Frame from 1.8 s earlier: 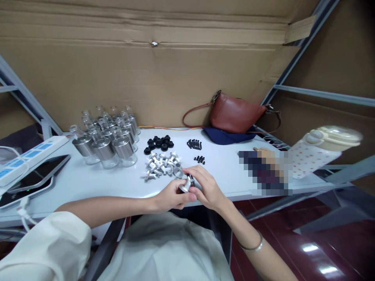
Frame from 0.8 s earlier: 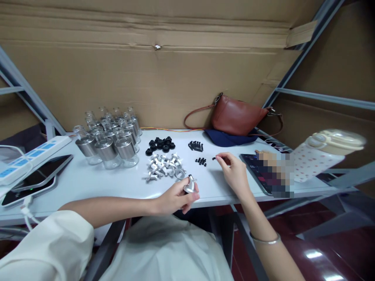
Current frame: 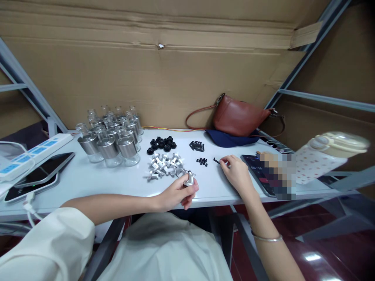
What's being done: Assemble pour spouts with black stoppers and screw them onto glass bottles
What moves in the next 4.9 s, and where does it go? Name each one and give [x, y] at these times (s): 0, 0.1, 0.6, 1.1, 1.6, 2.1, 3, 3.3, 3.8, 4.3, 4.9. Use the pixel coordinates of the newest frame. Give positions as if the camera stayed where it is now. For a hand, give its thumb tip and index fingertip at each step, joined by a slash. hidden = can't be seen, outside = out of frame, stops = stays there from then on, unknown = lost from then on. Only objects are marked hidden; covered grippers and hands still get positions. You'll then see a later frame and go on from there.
silver pour spout: [189, 180] [189, 180] [189, 180] [189, 181] [193, 185] [192, 184] [195, 193] [198, 199] [195, 193] [193, 185] [195, 185]
thin black tube: [217, 161] [216, 160] [206, 150] stops
small black spout cap: [190, 173] [190, 172] [189, 172] [188, 171] [193, 174] [199, 177] [203, 185] [206, 194] [205, 188] [220, 163] [211, 165]
left hand: [201, 184]/[195, 188] [202, 185]/[195, 188] [201, 184]/[195, 185] [202, 190]/[192, 183] [197, 196]/[199, 185] [186, 190]/[195, 186] [193, 204]/[201, 199] [197, 213]/[203, 205] [192, 205]/[201, 198] [189, 194]/[195, 189] [195, 195]/[198, 189]
right hand: [221, 161]/[219, 163] [218, 162]/[216, 164] [205, 157]/[202, 152] [204, 156]/[201, 151] [199, 181]/[191, 183] [200, 177]/[193, 178] [199, 177]/[206, 195] [202, 186]/[211, 202] [202, 182]/[208, 196] [219, 165]/[221, 164] [212, 165]/[210, 165]

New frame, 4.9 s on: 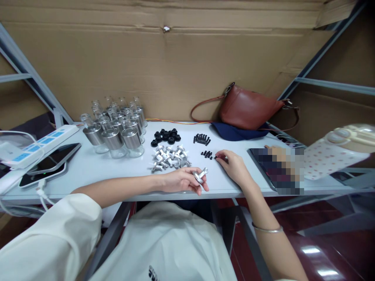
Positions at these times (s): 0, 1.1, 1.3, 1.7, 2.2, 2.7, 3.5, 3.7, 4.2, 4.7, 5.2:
silver pour spout: [200, 177] [200, 177] [200, 179] [204, 178] [211, 187] [207, 186] [187, 182] [183, 182] [180, 181] [179, 172] hidden
black ribbed stopper: hidden hidden hidden [201, 176] [204, 187] [197, 185] [165, 135] [166, 137] [165, 136] hidden hidden
left hand: [199, 187]/[202, 181] [199, 185]/[207, 181] [196, 186]/[209, 185] [203, 174]/[194, 185] [200, 186]/[188, 190] [199, 192]/[183, 183] [159, 135]/[159, 136] [160, 138]/[162, 140] [163, 139]/[162, 140] [173, 160]/[167, 149] [152, 175]/[173, 150]
right hand: [217, 158]/[215, 158] [207, 166]/[204, 167] [207, 172]/[202, 176] [205, 178]/[209, 189] [215, 185]/[227, 201] [210, 178]/[222, 201] [191, 183]/[190, 184] [187, 183]/[186, 183] [184, 186]/[182, 186] [183, 186]/[178, 173] [190, 178]/[190, 161]

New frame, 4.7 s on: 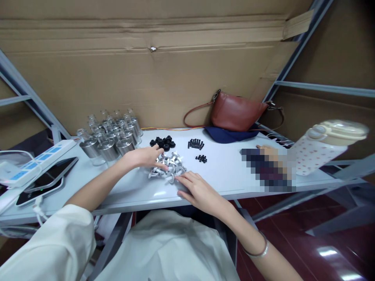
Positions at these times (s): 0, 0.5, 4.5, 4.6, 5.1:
left hand: [168, 167]/[162, 157] [148, 183]/[168, 157] [41, 147]/[54, 143] [41, 149]/[48, 144] [132, 165]/[135, 151]
right hand: [179, 191]/[173, 179] [185, 183]/[184, 167] [140, 116]/[141, 116] [145, 115]/[148, 116] [180, 217]/[166, 203]

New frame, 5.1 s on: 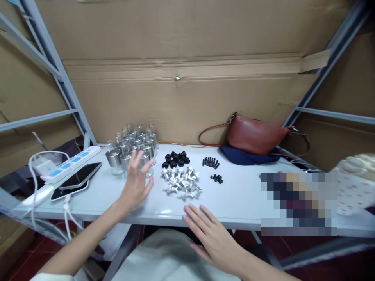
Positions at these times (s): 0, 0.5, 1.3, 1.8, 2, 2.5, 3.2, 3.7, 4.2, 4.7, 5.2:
silver pour spout: hidden [197, 190] [199, 193] [199, 191] [199, 191] [201, 191] [206, 204] [207, 206] [206, 201] [206, 196] [206, 197]
small black spout cap: hidden hidden hidden hidden hidden hidden [221, 181] [222, 180] [221, 181] [215, 190] [215, 190]
left hand: [152, 175]/[157, 162] [191, 193]/[197, 191] [199, 205]/[199, 196] [196, 193]/[199, 188] [198, 200]/[200, 188] [196, 205]/[201, 192] [199, 214]/[205, 206] [200, 217]/[206, 208] [200, 212]/[206, 202] [200, 208]/[205, 196] [202, 209]/[205, 196]
right hand: [194, 238]/[180, 219] [201, 193]/[200, 185] [204, 189]/[203, 192] [206, 192]/[203, 191] [206, 192]/[204, 193] [217, 187]/[212, 191] [228, 178]/[224, 180] [226, 183]/[222, 181] [222, 182]/[221, 181] [214, 192]/[216, 191] [214, 193]/[215, 192]

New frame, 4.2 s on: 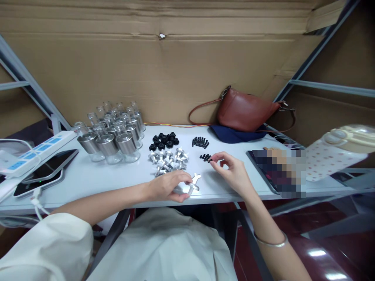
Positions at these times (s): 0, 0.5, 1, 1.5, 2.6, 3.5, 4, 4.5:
small black spout cap: [210, 161] [204, 171] [204, 172] [205, 176] [203, 172] stops
left hand: [188, 194]/[194, 184] [188, 190]/[193, 179] [190, 191]/[193, 179] [190, 194]/[195, 182] [188, 191]/[194, 175] [189, 191]/[194, 178] [190, 191]/[197, 182] [187, 193]/[195, 177]
right hand: [211, 162]/[210, 161] [203, 173]/[205, 173] [203, 174]/[204, 174] [202, 176]/[206, 178] [206, 168]/[199, 163] [202, 171]/[198, 173] [200, 170]/[203, 182] [209, 172]/[202, 171]

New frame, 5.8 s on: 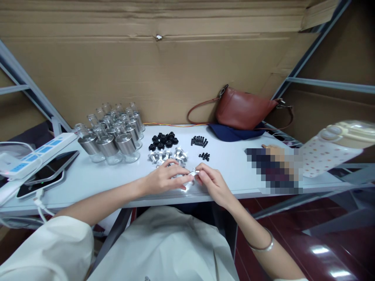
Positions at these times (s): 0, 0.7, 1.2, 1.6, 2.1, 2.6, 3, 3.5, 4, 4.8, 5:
silver pour spout: [193, 176] [196, 169] [196, 169] [202, 163] [199, 166] [193, 170] [191, 169] [191, 167] [191, 169] stops
black ribbed stopper: hidden hidden [164, 135] [181, 148] [183, 166] [184, 169] [183, 165] [184, 165] [183, 169] [186, 174] [184, 173]
left hand: [186, 187]/[192, 181] [161, 131]/[162, 135] [162, 133]/[162, 135] [174, 148]/[174, 150] [177, 165]/[174, 168] [180, 166]/[177, 168] [179, 162]/[176, 164] [183, 170]/[183, 162] [183, 171]/[183, 166] [182, 180]/[185, 176] [182, 178]/[185, 172]
right hand: [196, 171]/[198, 181] [199, 163]/[198, 173] [199, 162]/[198, 174] [207, 158]/[205, 168] [203, 165]/[201, 167] [197, 172]/[192, 171] [197, 174]/[190, 169] [197, 170]/[192, 170] [197, 172]/[191, 170] [195, 171]/[197, 181] [195, 171]/[194, 177]

